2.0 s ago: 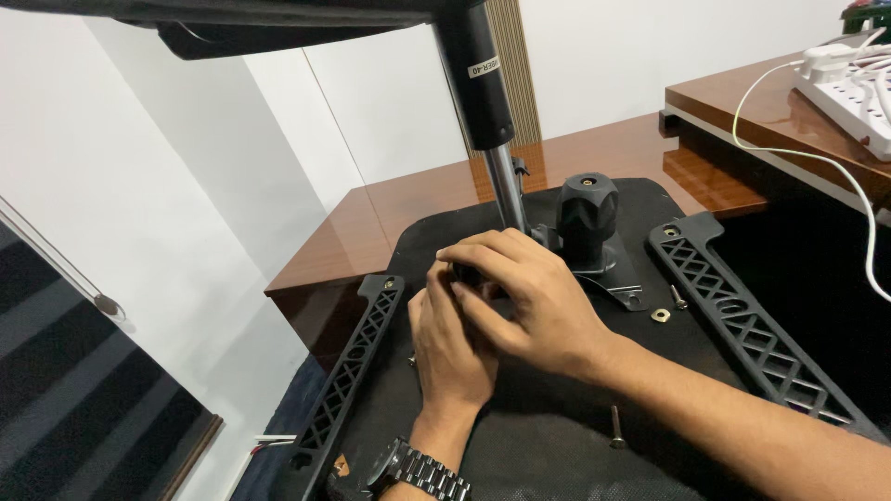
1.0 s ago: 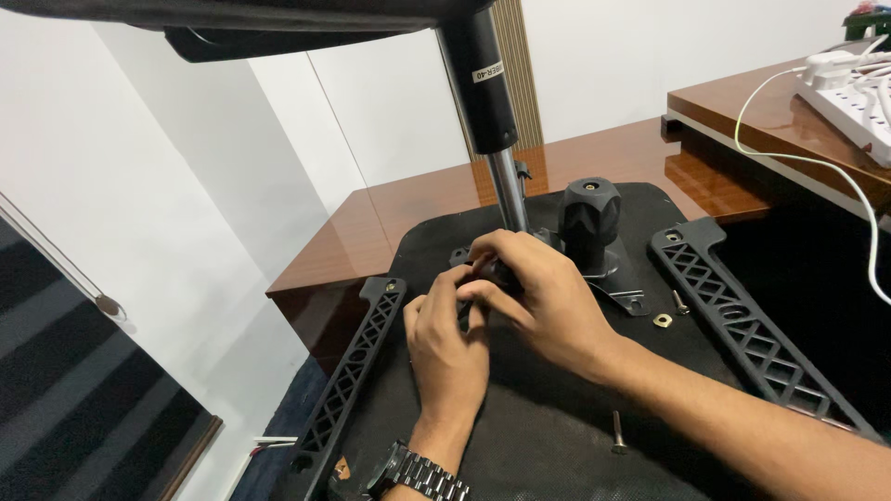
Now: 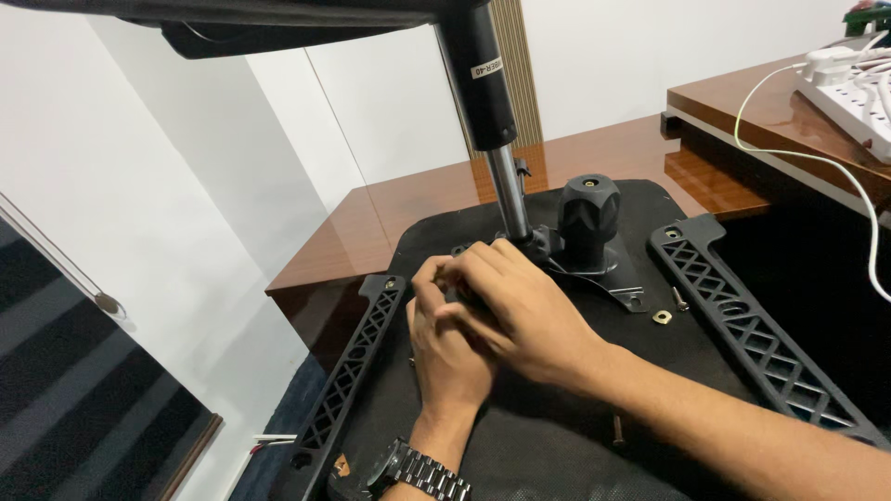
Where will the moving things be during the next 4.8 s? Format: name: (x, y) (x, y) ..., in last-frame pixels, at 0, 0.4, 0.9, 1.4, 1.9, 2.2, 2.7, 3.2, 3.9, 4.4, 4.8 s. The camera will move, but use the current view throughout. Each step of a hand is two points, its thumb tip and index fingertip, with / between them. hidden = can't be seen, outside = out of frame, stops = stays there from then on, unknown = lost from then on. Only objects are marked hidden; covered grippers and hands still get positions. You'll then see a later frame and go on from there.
black-handled screwdriver: (473, 273) (466, 274) (469, 274) (468, 281) (468, 288) (467, 292) (466, 301) (466, 310) (478, 324) (479, 332) (491, 311)
left hand: (494, 298)/(447, 266) (474, 301)/(455, 257) (481, 292)/(473, 268) (511, 303)/(494, 275) (495, 297)/(479, 280) (490, 304)/(474, 287) (455, 296)/(476, 282) (419, 289)/(492, 280) (406, 280)/(488, 289) (416, 270)/(480, 281) (441, 291)/(502, 298)
right hand: (443, 314)/(445, 274) (458, 296)/(458, 255) (458, 284)/(456, 261) (470, 308)/(461, 276) (471, 312)/(454, 277) (481, 320)/(449, 281) (463, 328)/(429, 292) (451, 336)/(449, 286) (435, 342)/(462, 304) (436, 362)/(456, 315) (434, 345)/(483, 304)

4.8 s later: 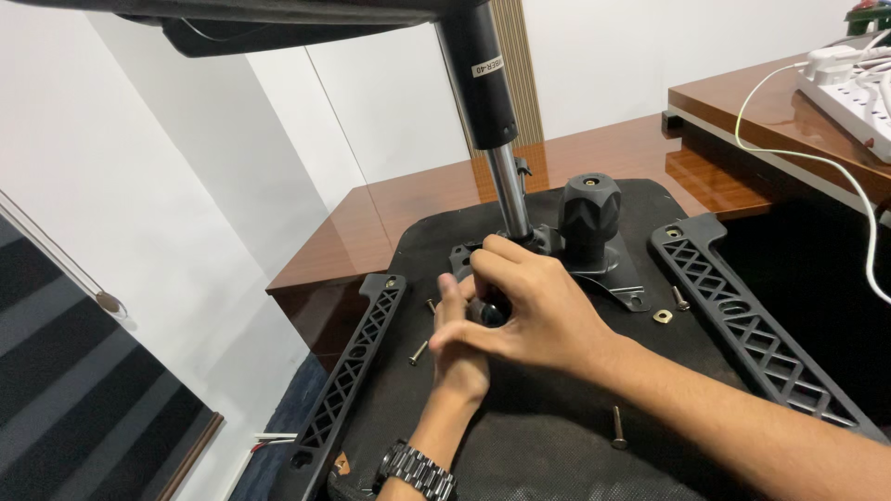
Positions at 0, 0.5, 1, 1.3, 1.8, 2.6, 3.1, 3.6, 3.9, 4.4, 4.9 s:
black-handled screwdriver: (491, 310) (452, 315) (470, 272) hidden hidden hidden hidden hidden hidden (457, 285) (461, 273)
left hand: (441, 291)/(502, 297) (413, 260)/(470, 281) (474, 294)/(456, 267) (477, 291)/(461, 265) (480, 293)/(450, 258) (489, 294)/(443, 264) (473, 291)/(456, 270) (486, 292)/(448, 258) (483, 298)/(456, 264) (465, 294)/(438, 254) (484, 288)/(449, 258)
right hand: (434, 345)/(483, 303) (441, 340)/(429, 302) (461, 290)/(466, 255) (453, 296)/(455, 266) (461, 288)/(453, 257) (470, 275)/(465, 245) (458, 303)/(444, 266) (464, 303)/(446, 260) (451, 296)/(459, 265) (445, 309)/(441, 269) (462, 299)/(451, 256)

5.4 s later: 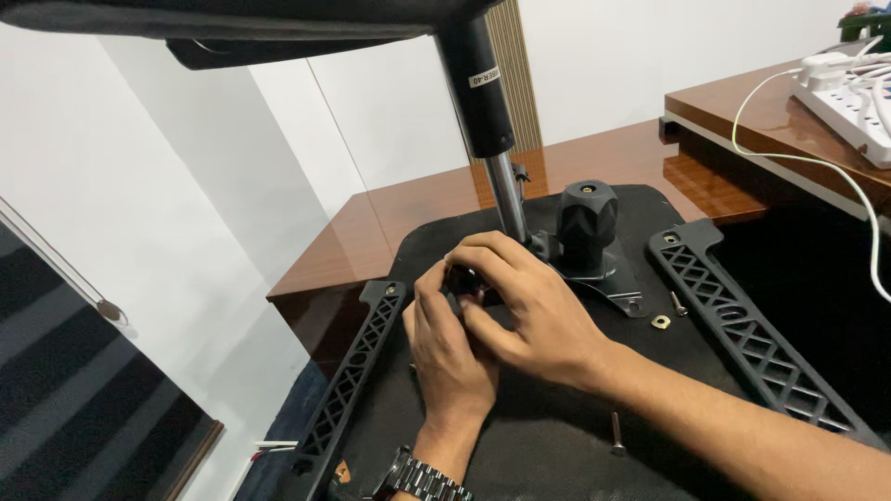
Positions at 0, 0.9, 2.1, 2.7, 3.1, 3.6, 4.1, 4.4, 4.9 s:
black-handled screwdriver: (465, 281) (482, 280) (477, 268) (483, 268) (507, 242) stops
left hand: (483, 295)/(452, 265) (483, 291)/(458, 270) (489, 294)/(460, 270) (473, 316)/(460, 275) (474, 303)/(445, 276) (516, 332)/(490, 276) (518, 335)/(492, 272) (517, 337)/(477, 262) (496, 314)/(452, 256)
right hand: (467, 306)/(455, 260) (458, 294)/(484, 259) (477, 277)/(464, 252) (463, 296)/(463, 247) (495, 253)/(501, 220) (500, 249)/(505, 219) (496, 238)/(498, 211) (500, 246)/(502, 222) (502, 240)/(506, 217)

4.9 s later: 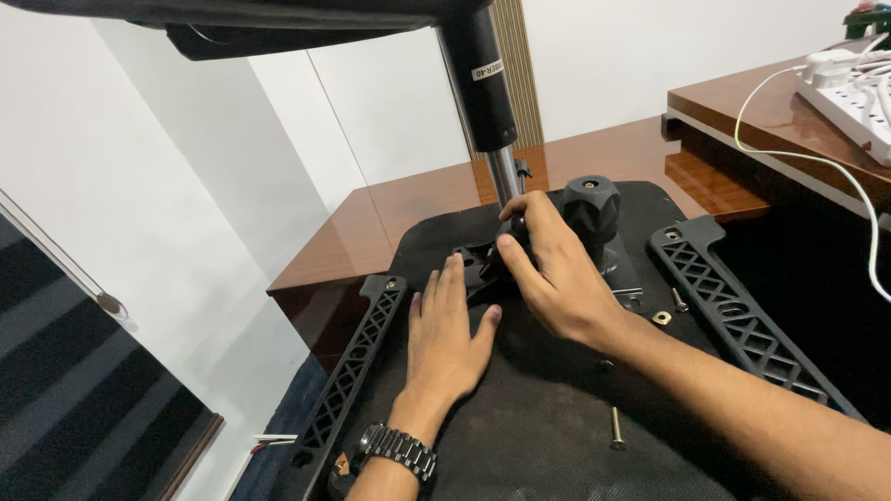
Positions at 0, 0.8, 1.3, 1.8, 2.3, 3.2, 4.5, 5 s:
black-handled screwdriver: (507, 235) (511, 216) (508, 221) (510, 221) (510, 218) (502, 228) (505, 225) (508, 220)
left hand: (496, 310)/(452, 252) (494, 316)/(465, 277) stops
right hand: (503, 236)/(507, 213) (502, 202)/(522, 190) (515, 218)/(503, 187) (508, 218)/(501, 190) (506, 222)/(511, 210) (511, 220)/(509, 211) (505, 220)/(505, 211) (500, 227)/(509, 207)

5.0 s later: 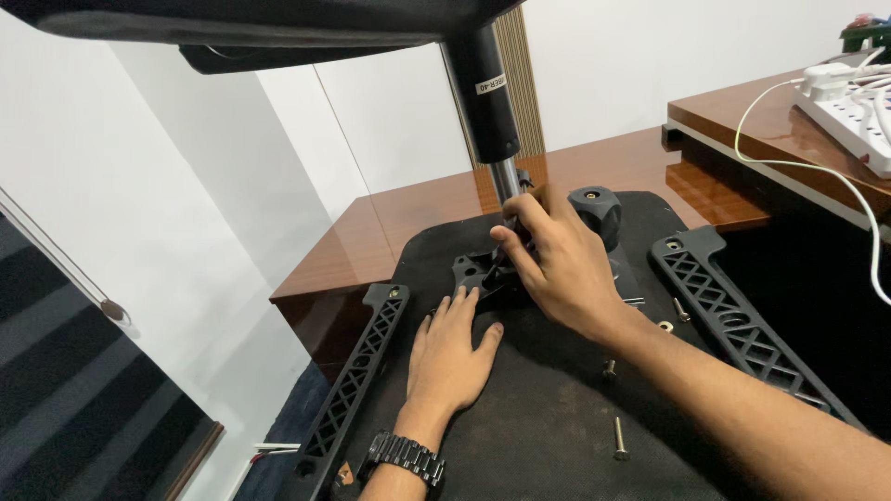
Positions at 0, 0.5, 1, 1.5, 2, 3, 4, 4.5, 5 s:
right hand: (504, 236)/(512, 216) (510, 224)/(507, 212) (517, 225)/(503, 195) (515, 234)/(504, 204) (515, 236)/(501, 206) (517, 234)/(499, 209) (518, 231)/(501, 206) (521, 227)/(522, 216) (516, 233)/(509, 212)

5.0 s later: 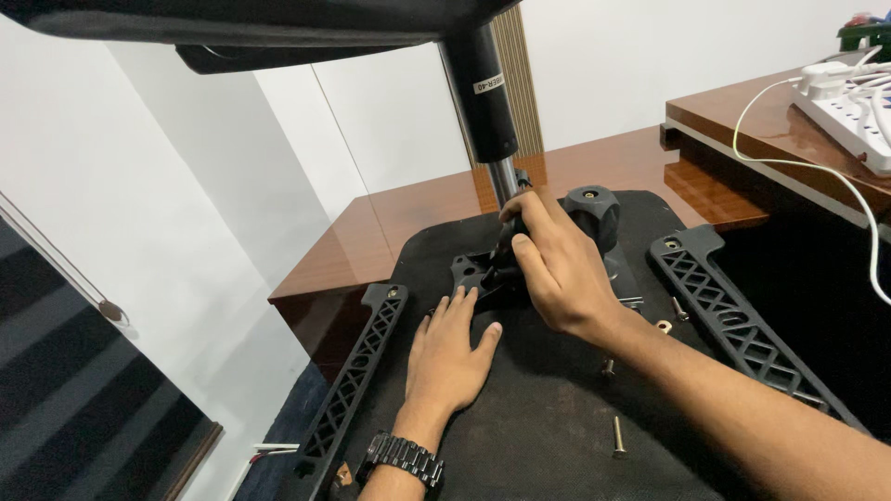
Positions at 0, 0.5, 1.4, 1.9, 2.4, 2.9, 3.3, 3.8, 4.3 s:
black-handled screwdriver: (508, 232) (507, 233) (508, 234) (507, 232) (507, 232) (509, 230) (510, 230) (612, 230) (633, 271)
left hand: (495, 326)/(468, 289) (495, 326)/(469, 288) (495, 326)/(469, 288) (495, 325)/(470, 289) (495, 327)/(469, 290) (495, 326)/(468, 289) (494, 326)/(468, 288) (491, 322)/(477, 281) (580, 314)/(510, 246)
right hand: (516, 233)/(509, 212) (517, 216)/(512, 206) (512, 229)/(498, 189) (514, 232)/(496, 204) (508, 233)/(500, 203) (501, 236)/(505, 211) (499, 244)/(505, 211) (590, 157)/(617, 166) (578, 201)/(602, 197)

